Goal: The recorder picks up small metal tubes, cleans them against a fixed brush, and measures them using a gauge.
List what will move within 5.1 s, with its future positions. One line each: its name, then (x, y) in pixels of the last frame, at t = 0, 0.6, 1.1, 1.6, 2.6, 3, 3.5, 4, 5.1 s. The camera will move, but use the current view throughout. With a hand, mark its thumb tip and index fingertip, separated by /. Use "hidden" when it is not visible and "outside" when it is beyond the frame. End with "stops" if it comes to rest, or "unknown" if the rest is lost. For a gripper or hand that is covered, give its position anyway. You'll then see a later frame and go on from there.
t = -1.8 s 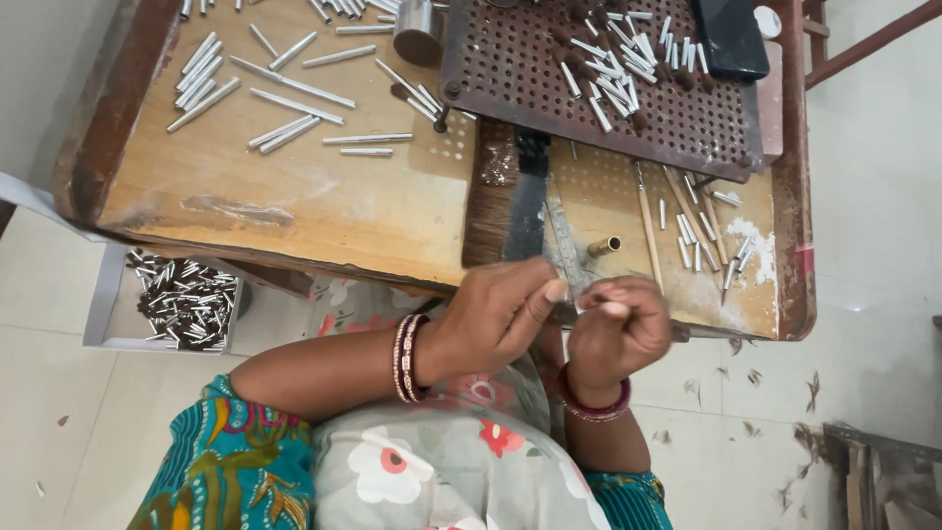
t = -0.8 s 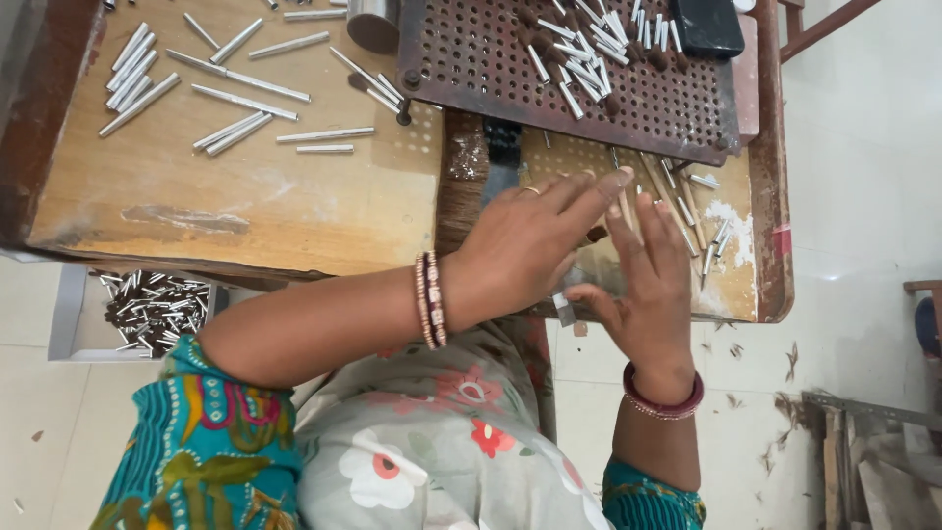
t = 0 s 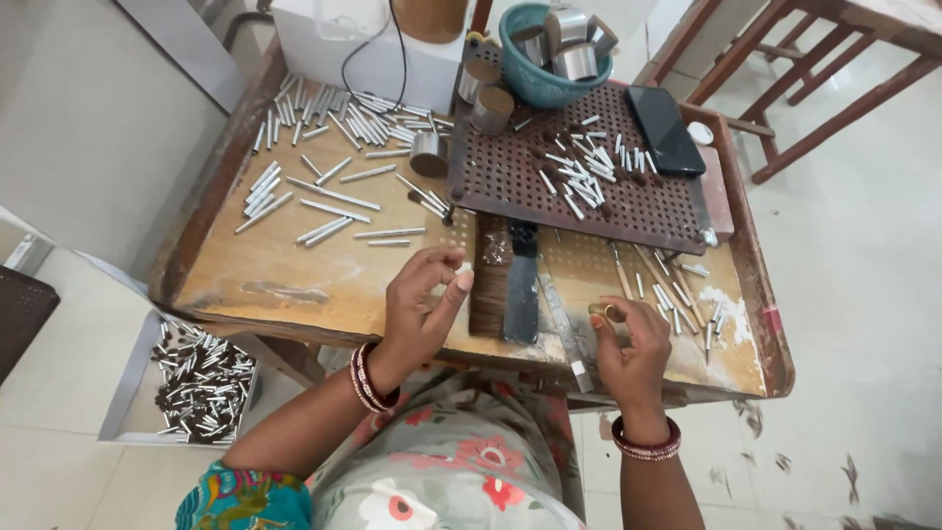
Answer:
short brass tube: (603, 311) (598, 316) (604, 315) (597, 310) (582, 312) stops
tuft of brown bristles: hidden hidden hidden hidden (600, 343) (584, 343) hidden hidden (592, 365)
left hand: (469, 277)/(458, 278) (465, 282)/(453, 272) (463, 283)/(451, 273) (460, 283)/(450, 271) (582, 335)/(580, 333) (578, 339)/(569, 345) (491, 258)/(485, 253) (312, 121)/(319, 118) (544, 337)/(549, 335)
right hand: (590, 316)/(600, 303) (587, 317)/(605, 311) (585, 316)/(604, 313) (580, 315)/(601, 312) (627, 346)/(617, 345) (585, 363)/(592, 336) (605, 350)/(609, 345) (626, 345)/(629, 342) (606, 358)/(608, 353)

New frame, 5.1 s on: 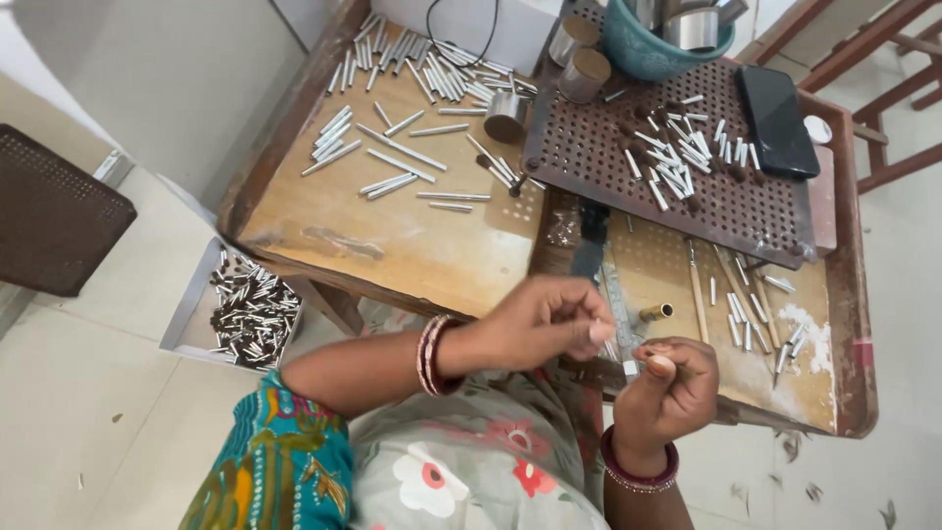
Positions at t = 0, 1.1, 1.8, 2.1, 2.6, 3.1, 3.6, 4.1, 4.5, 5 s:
small silver tube: (608, 346) (595, 347) (585, 341) (583, 342) (578, 330) (542, 267) (548, 273) (570, 301) (595, 357) (583, 363)
wooden-handled metal pin tool: (698, 294) (698, 294) (698, 294) (698, 294) (698, 294) (667, 320) (589, 329) (668, 291) (670, 274) (670, 274)
tuft of brown bristles: (642, 361) (613, 354) (610, 349) (603, 345) (580, 315) (558, 286) (538, 259) (562, 290) (587, 338) (598, 338)
left hand: (598, 324)/(603, 322) (581, 345)/(588, 334) (568, 340)/(576, 330) (572, 346)/(576, 334) (576, 341)/(587, 329) (541, 273)/(547, 270) (548, 277)/(551, 275) (571, 305)/(562, 309) (586, 348)/(589, 330) (573, 324)/(576, 334)
right hand: (663, 357)/(663, 352) (621, 359)/(619, 350) (617, 375)/(632, 340) (594, 419)/(637, 325) (591, 359)/(598, 345) (675, 347)/(686, 350) (613, 360)/(627, 359) (662, 328)/(678, 314) (591, 364)/(602, 351) (580, 369)/(598, 363)

